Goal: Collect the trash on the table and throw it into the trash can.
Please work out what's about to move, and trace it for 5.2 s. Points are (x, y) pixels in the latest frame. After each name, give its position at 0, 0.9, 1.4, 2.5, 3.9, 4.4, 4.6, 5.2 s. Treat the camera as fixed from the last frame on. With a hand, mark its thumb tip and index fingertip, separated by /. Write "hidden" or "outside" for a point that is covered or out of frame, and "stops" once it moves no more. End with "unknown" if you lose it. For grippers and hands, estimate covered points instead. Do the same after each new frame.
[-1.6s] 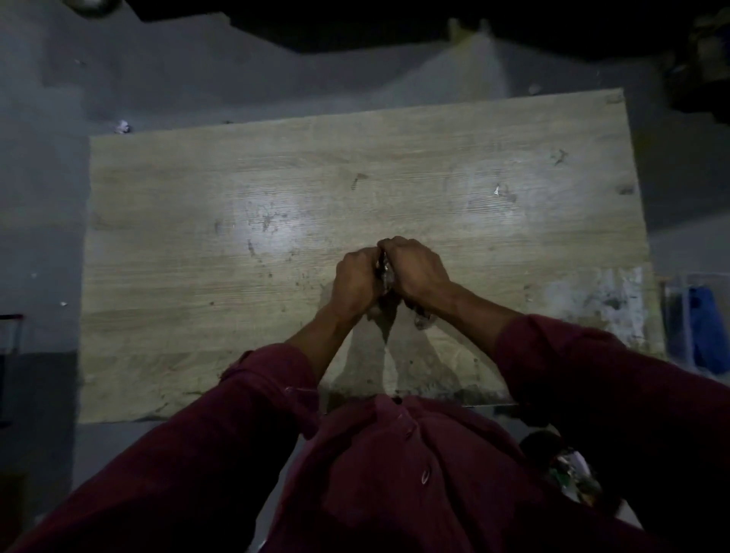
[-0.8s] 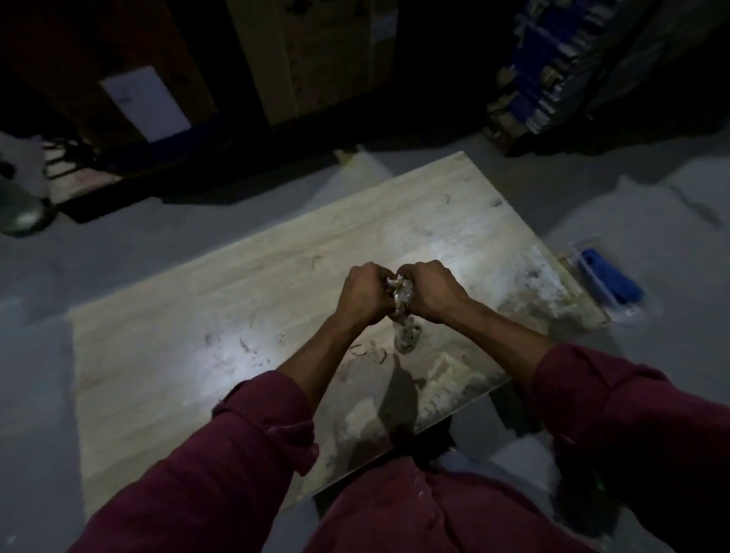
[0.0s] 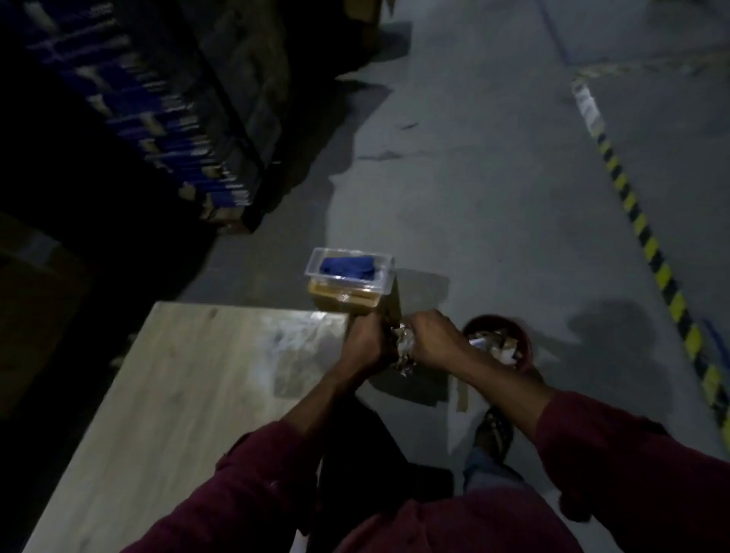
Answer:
crumpled paper and plastic trash bunch: (403, 345) (501, 337) (495, 344) stops
small crumpled tape wad: (215, 515) (215, 515) (215, 515) (215, 515) (215, 515) (208, 505) (210, 502) (217, 491)
left hand: (400, 344)/(394, 340) (501, 326)/(502, 322) (486, 318)/(490, 317) (477, 341)/(476, 344) outside outside (213, 549)/outside outside
right hand: (405, 346)/(406, 340) (509, 339)/(510, 322) (501, 351)/(515, 325) (517, 344)/(514, 345) outside/(265, 550) (219, 534)/(177, 494) (223, 541)/(193, 521) (210, 507)/(209, 495)

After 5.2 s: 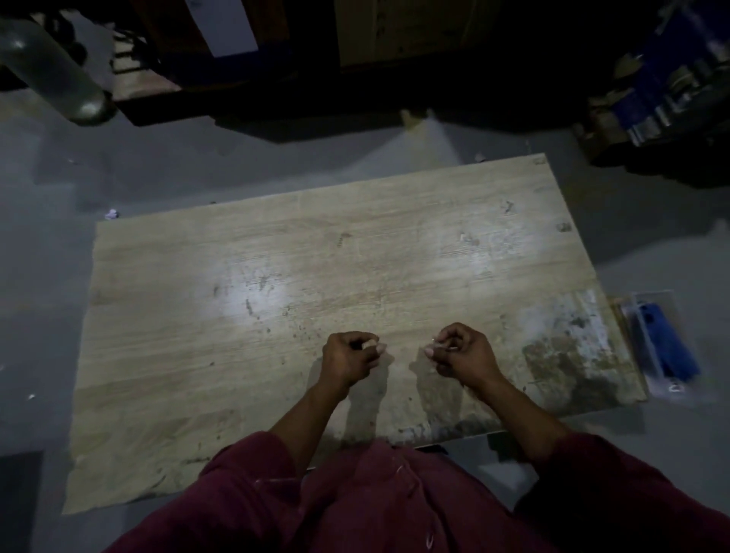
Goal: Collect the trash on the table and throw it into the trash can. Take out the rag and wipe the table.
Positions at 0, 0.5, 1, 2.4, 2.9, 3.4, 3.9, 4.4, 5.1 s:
small crumpled tape wad: (436, 347) (437, 374) (545, 452) hidden hidden hidden hidden hidden hidden
small curled scraps: (372, 344) (430, 367) (533, 442) hidden hidden hidden hidden hidden hidden
blue rag: (666, 341) (666, 341) (666, 341) (666, 341) (666, 341) (666, 341) (666, 341) (660, 335) (702, 326)
left hand: (381, 348)/(378, 345) (435, 356)/(441, 370) (518, 433)/(522, 419) (618, 506)/(618, 507) (684, 517)/(690, 525) outside (729, 372)/(729, 374) (723, 342)/(717, 343) outside
right hand: (428, 353)/(438, 348) (439, 366)/(438, 363) (537, 450)/(550, 437) (632, 547)/(628, 545) outside outside (727, 390)/(721, 381) (705, 363)/(711, 363) outside

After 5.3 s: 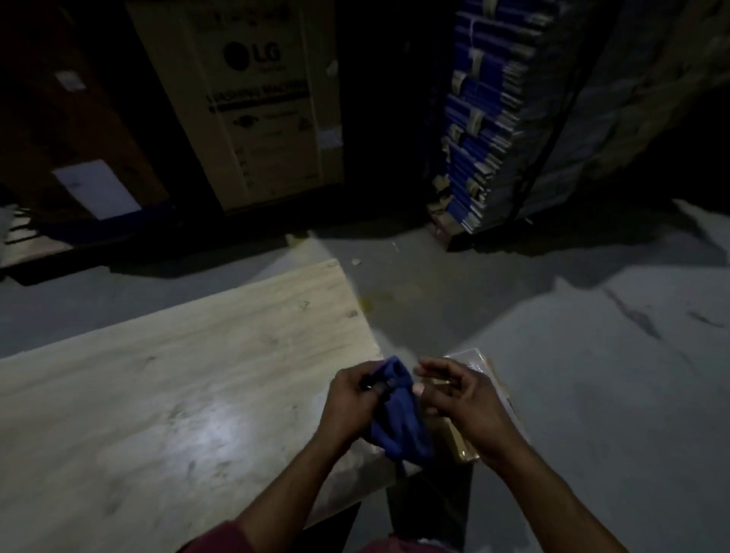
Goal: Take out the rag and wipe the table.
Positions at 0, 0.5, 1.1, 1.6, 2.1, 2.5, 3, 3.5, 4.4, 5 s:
blue rag: (397, 410) (317, 401) (336, 402) (351, 389) (369, 427) (365, 434) (378, 438) (374, 413) (366, 379) (363, 366)
left hand: (393, 376)/(397, 371) (286, 375)/(287, 366) (277, 361)/(261, 335) (329, 369)/(324, 361) (334, 478)/(341, 468) (300, 442)/(296, 425) (296, 422)/(287, 393) (296, 422)/(287, 395) (287, 419)/(280, 395) (285, 418)/(280, 395)
right hand: (416, 391)/(418, 369) (311, 435)/(289, 409) (332, 380)/(327, 375) (365, 394)/(364, 382) (412, 473)/(400, 462) (348, 465)/(364, 423) (337, 456)/(354, 410) (340, 443)/(353, 399) (331, 412)/(339, 373) (322, 394)/(345, 360)

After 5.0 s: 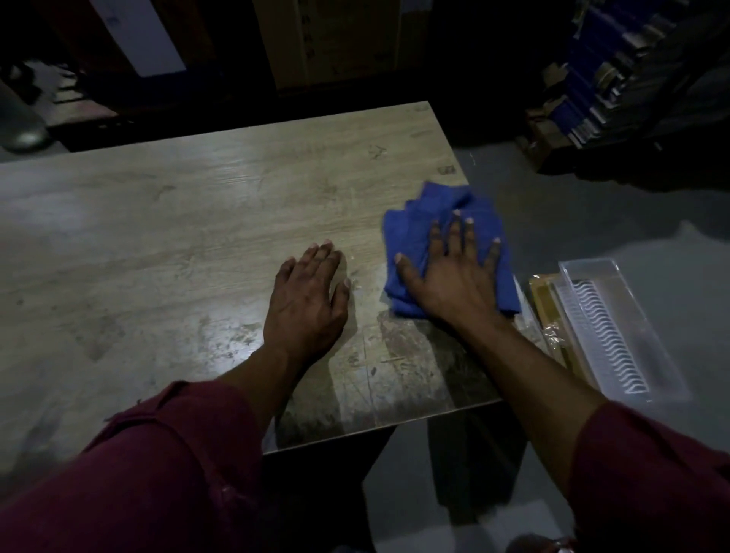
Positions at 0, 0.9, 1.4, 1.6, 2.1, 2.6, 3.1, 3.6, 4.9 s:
blue rag: (448, 252) (444, 215) (429, 173) (374, 206) (363, 178) (383, 126) (397, 119) (389, 141) (326, 193)
left hand: (343, 280)/(336, 252) (316, 222)/(297, 196) (314, 218)/(298, 191) (314, 219)/(299, 193) (305, 204)/(297, 200) (306, 196)/(290, 179) (298, 194)/(285, 179) (283, 197)/(266, 184) (234, 225)/(230, 206)
right hand: (401, 257)/(437, 221) (403, 220)/(434, 184) (393, 176)/(426, 149) (354, 231)/(356, 187) (339, 197)/(344, 159) (351, 135)/(368, 110) (362, 120)/(385, 102) (360, 157)/(371, 127) (301, 210)/(301, 180)

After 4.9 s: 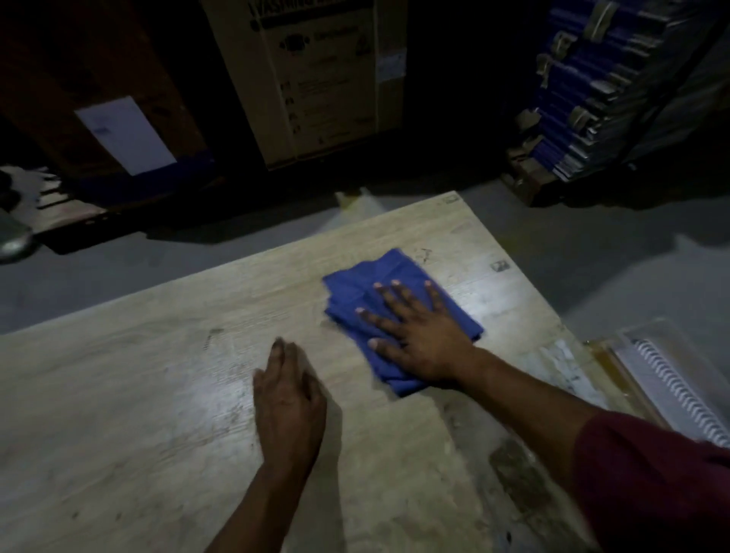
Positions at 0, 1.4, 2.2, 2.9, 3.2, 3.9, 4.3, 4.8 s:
blue rag: (396, 319) (406, 476) outside (355, 520) (322, 353) (287, 264) (286, 424) (268, 398)
left hand: (307, 374)/(292, 347) (277, 480)/(254, 444) (272, 485)/(260, 449) (224, 483)/(206, 453) (224, 480)/(205, 450) (216, 480)/(197, 447) (177, 494)/(149, 465) (162, 504)/(150, 475)
right hand: (375, 344)/(363, 306) (367, 518)/(365, 447) outside/(364, 551) outside/(318, 538) (297, 392)/(286, 344) (260, 285)/(258, 253) (283, 486)/(251, 440) (289, 445)/(243, 421)

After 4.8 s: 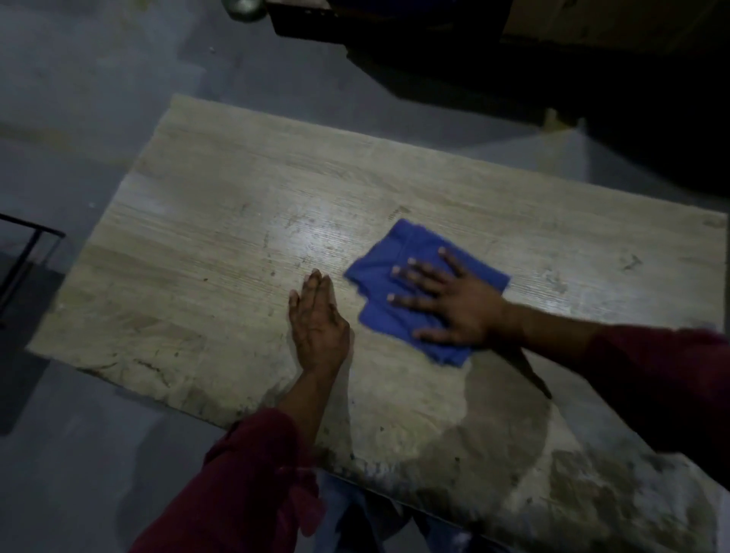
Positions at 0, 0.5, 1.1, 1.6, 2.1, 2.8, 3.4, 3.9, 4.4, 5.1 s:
blue rag: (422, 290) (441, 193) (346, 392) (322, 407) (341, 302) (356, 163) (387, 173) (307, 161) (422, 237) (220, 213)
left hand: (324, 305)/(323, 281) (323, 310)/(325, 278) (296, 325)/(307, 294) (241, 310)/(255, 287) (269, 219)/(271, 188) (234, 171)/(226, 143) (224, 170)/(215, 147) (214, 171)/(213, 143) (217, 174)/(217, 149) (149, 219)/(152, 199)
right hand: (418, 330)/(396, 292) (404, 204)/(421, 174) (300, 411)/(322, 365) (273, 407)/(309, 372) (298, 302)/(331, 270) (319, 151)/(354, 135) (353, 172)/(380, 148) (273, 155)/(304, 138) (381, 241)/(417, 217) (186, 224)/(204, 193)

